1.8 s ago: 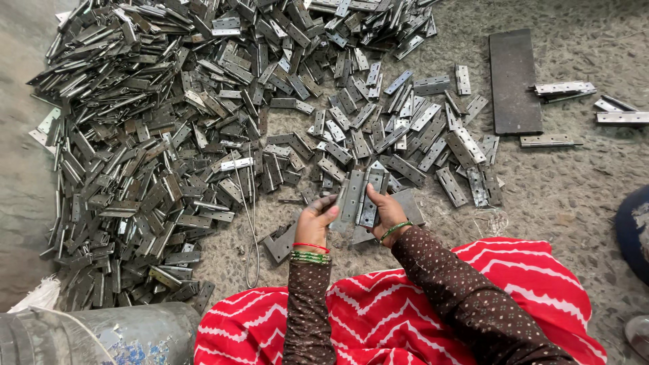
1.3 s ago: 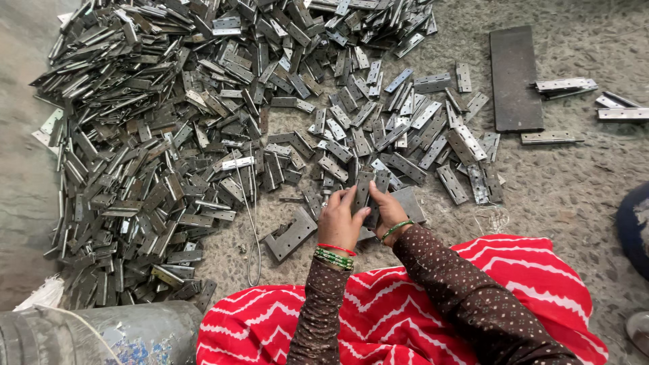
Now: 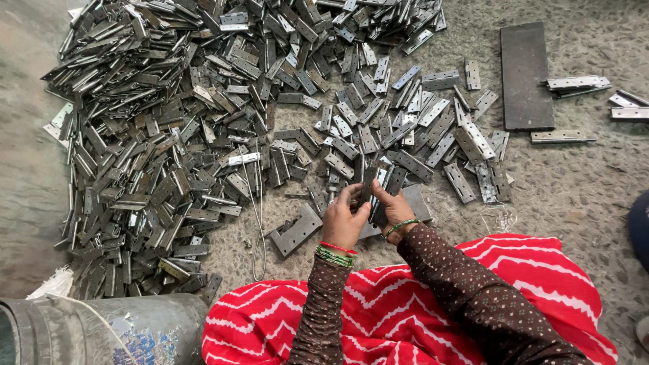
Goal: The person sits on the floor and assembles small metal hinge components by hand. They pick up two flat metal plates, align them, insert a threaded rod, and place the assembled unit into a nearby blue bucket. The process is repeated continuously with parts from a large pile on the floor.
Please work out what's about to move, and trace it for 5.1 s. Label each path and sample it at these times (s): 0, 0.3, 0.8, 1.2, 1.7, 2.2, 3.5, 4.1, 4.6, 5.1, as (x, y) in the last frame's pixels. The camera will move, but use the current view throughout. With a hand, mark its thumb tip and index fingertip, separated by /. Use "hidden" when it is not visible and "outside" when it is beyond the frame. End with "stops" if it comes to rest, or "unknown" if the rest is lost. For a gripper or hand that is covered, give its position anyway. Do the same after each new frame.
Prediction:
stack of metal hinges: (387, 191) (386, 188) (414, 171) (434, 166) (392, 188) (382, 190) (388, 192) (396, 183) (375, 189) (375, 200)
folded steel hinge: (367, 189) (365, 186) (341, 173) (374, 203) (365, 178) (360, 182) (283, 227) hidden hidden (272, 246)
folded steel hinge: (316, 200) (316, 200) (316, 200) (316, 200) (316, 200) (316, 200) (316, 200) (324, 170) (324, 165) (371, 182)
left hand: (369, 203)/(361, 186) (368, 204)/(360, 185) (339, 197)/(330, 183) (374, 218)/(369, 201) (363, 195)/(354, 180) (360, 195)/(358, 187) (295, 227)/(276, 221) (322, 191)/(317, 188) (327, 176)/(315, 160) (369, 191)/(365, 175)
right hand: (376, 181)/(375, 180) (374, 182)/(375, 181) (412, 152)/(402, 157) (435, 146)/(418, 152) (380, 179)/(381, 181) (369, 187)/(371, 185) (378, 186)/(374, 185) (387, 180)/(381, 180) (362, 184)/(367, 178) (369, 186)/(362, 190)

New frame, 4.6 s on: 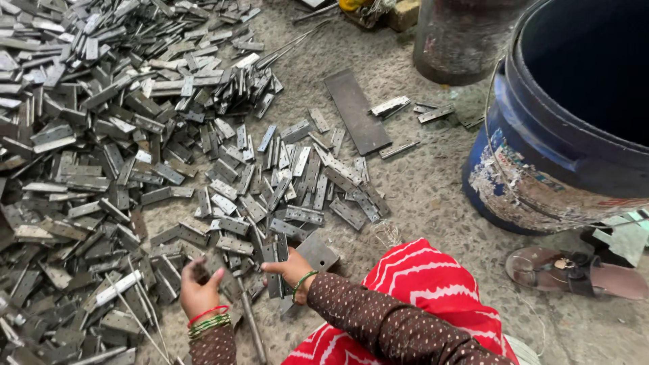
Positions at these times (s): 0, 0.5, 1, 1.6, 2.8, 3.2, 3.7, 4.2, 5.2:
stack of metal hinges: (277, 264) (281, 273) (275, 274) (270, 282) (305, 229) (303, 229) (290, 250) (288, 259) (287, 259)
folded steel hinge: (206, 270) (263, 263) (254, 262) (244, 291) hidden hidden hidden hidden hidden
folded steel hinge: hidden hidden hidden hidden hidden (231, 235) (267, 240) (267, 251) (268, 269)
left hand: (226, 269)/(207, 257) (269, 271)/(260, 256) (254, 270)/(251, 261) (240, 290)/(238, 282) (242, 242)/(224, 236) (238, 246)/(224, 244) (271, 254)/(253, 234) (268, 267)/(258, 251) (254, 272)/(252, 256)
right hand: (262, 264)/(266, 255) (270, 262)/(265, 269) (262, 265)/(258, 266) (257, 276)/(255, 275) (300, 213)/(295, 219) (299, 215)/(292, 219) (289, 230)/(275, 239) (276, 254)/(272, 251) (274, 256)/(269, 256)

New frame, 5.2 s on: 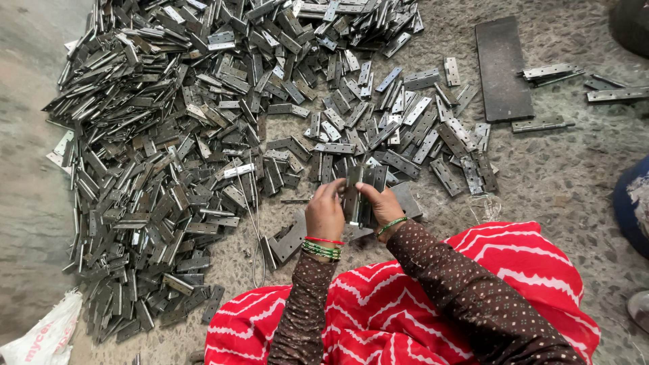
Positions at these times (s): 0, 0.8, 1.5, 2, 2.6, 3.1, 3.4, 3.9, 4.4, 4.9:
stack of metal hinges: (371, 193) (365, 200) (417, 157) (375, 191) (368, 196) (362, 190) (374, 196) (359, 211) (404, 161) (421, 148)
folded steel hinge: (352, 195) (329, 211) (364, 207) (354, 209) (337, 214) (333, 216) (330, 218) (326, 220) (355, 201) (381, 197)
left hand: (340, 193)/(341, 179) (335, 211)/(333, 200) (362, 224)/(360, 211) (339, 199)/(331, 181) (362, 212)/(344, 192) (352, 200)/(349, 195) (345, 205)/(343, 204) (328, 211)/(327, 200) (364, 207)/(357, 193) (377, 206)/(377, 191)
right hand: (360, 186)/(356, 185) (361, 188)/(361, 194) (414, 147)/(408, 145) (371, 176)/(363, 178) (359, 188)/(352, 190) (356, 188)/(352, 195) (359, 188)/(354, 192) (351, 194)/(350, 197) (403, 144)/(395, 145) (423, 130)/(414, 130)

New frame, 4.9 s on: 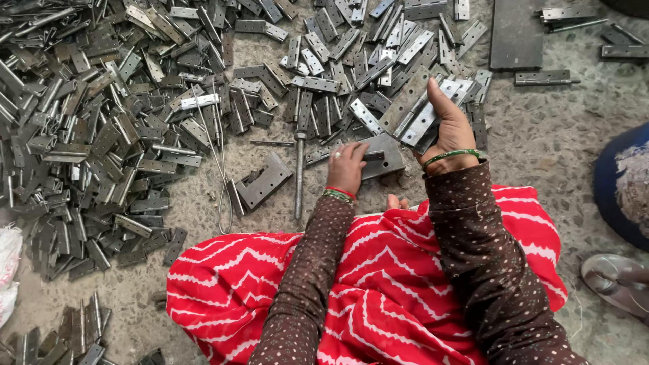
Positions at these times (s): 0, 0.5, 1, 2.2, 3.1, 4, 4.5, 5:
stack of metal hinges: (426, 106) (429, 112) (441, 109) (447, 107) (441, 104) (400, 120) (357, 160) (355, 163)
folded steel hinge: (367, 157) (359, 158) (359, 158) (359, 158) (359, 158) (334, 183) (331, 154) (332, 160)
long steel bolt: (299, 175) (302, 167) (293, 126) (352, 163) (295, 150) stops
left hand: (359, 163)/(361, 146) (304, 185)/(296, 183) (311, 179)/(288, 162) (353, 191)/(345, 164) (308, 174)/(292, 153) (334, 173)/(329, 163) (342, 160)/(322, 131) (337, 159)/(325, 141)
right hand: (433, 83)/(421, 81) (437, 84)/(423, 82) (450, 82)/(435, 80) (461, 79)/(445, 75) (455, 76)/(443, 76) (406, 98)/(393, 101) (349, 141)/(341, 146) (345, 150)/(338, 147)

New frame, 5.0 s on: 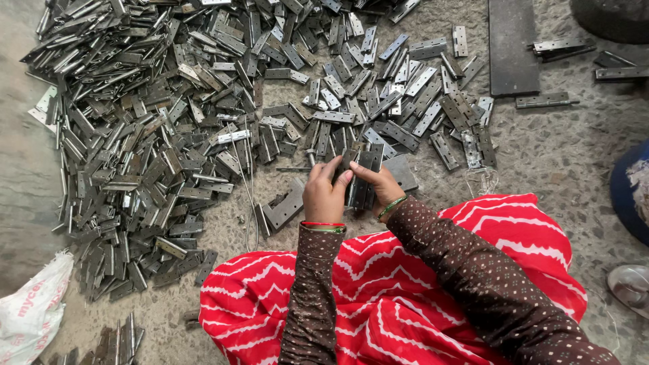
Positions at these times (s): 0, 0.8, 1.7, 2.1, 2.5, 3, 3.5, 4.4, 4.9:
stack of metal hinges: (365, 177) (353, 185) (374, 170) (388, 180) (401, 170) outside hidden hidden hidden
folded steel hinge: (345, 170) (317, 179) (285, 204) stops
blue plastic bucket: (632, 198) (632, 198) (632, 198) (632, 198) (632, 198) (632, 198) (632, 198) outside outside
left hand: (349, 173)/(338, 159) (326, 181)/(326, 170) (332, 200)/(329, 191) (337, 197)/(334, 189) (346, 191)/(344, 183) (346, 187)/(344, 180) (350, 181)/(347, 174) (352, 195)/(350, 188) (359, 196)/(356, 187)
right hand: (356, 165)/(350, 164) (350, 172)/(348, 176) (367, 168)/(372, 161) (381, 187)/(385, 172) (400, 164)/(403, 166) outside outside outside outside

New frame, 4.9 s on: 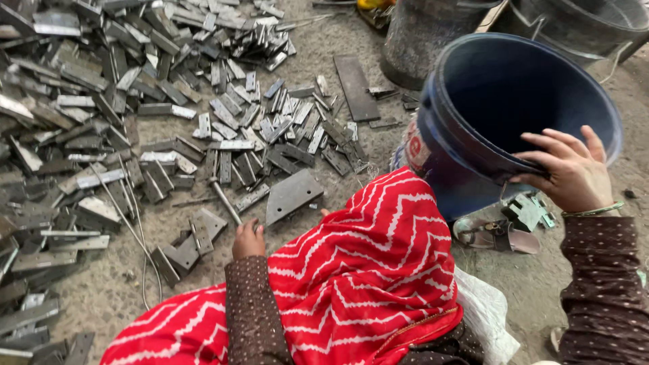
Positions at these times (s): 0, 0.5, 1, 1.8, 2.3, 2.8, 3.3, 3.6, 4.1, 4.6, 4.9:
folded steel hinge: (164, 267) (164, 267) (164, 267) (124, 296) (109, 281) (249, 219) (254, 209) stops
blue plastic bucket: (507, 127) (409, 139) (386, 164) stops
left hand: (260, 227)/(255, 221) (255, 239)/(248, 233) (233, 251)/(225, 246) (144, 301)/(129, 307) (125, 285)/(109, 283) (261, 232)/(258, 217) (270, 229)/(262, 214) (263, 221)/(262, 212) (279, 226)/(258, 214) (268, 226)/(257, 210) (271, 229)/(255, 209)
right hand: (516, 177)/(527, 151) (419, 155)/(423, 145) (273, 226)/(263, 211) (271, 222)/(268, 210) (268, 213)/(267, 202) (275, 182)/(276, 179) (271, 202)/(274, 208) (273, 205)/(272, 208) (272, 209)/(269, 209) stops

